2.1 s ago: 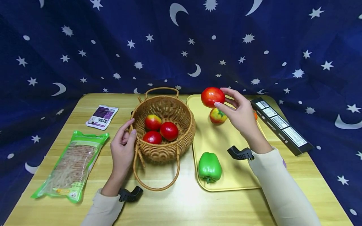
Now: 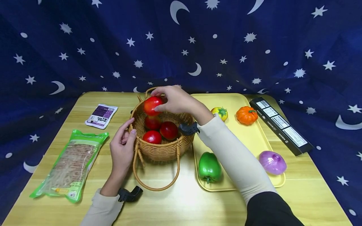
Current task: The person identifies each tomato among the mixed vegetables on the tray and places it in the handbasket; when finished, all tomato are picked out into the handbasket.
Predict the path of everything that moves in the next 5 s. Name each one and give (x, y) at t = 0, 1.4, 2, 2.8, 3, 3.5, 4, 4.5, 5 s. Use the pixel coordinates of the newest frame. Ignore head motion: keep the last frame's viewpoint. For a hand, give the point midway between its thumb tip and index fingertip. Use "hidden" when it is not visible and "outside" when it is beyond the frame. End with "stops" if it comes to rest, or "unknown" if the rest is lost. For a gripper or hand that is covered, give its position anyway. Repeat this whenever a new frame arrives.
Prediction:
red-yellow tomato with green stem: (153, 105) (166, 115) stops
red-yellow tomato with green stem: (219, 115) (219, 115) (219, 115) (219, 115) (219, 116) (217, 115) (216, 115) (216, 112) (215, 108)
right hand: (155, 102) (185, 102) (231, 101) (228, 113) (228, 114) (227, 116) (227, 115) (227, 112) (226, 109)

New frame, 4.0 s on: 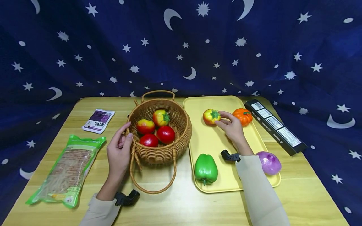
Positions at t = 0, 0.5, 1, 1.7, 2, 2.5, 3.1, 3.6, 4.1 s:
red-yellow tomato with green stem: (211, 117) (211, 114) (209, 110) (203, 108) (197, 105) (184, 99) (167, 105) (154, 111) (146, 124)
right hand: (222, 117) (221, 114) (220, 111) (215, 108) (209, 105) (194, 98) (175, 101) (160, 106) (151, 118)

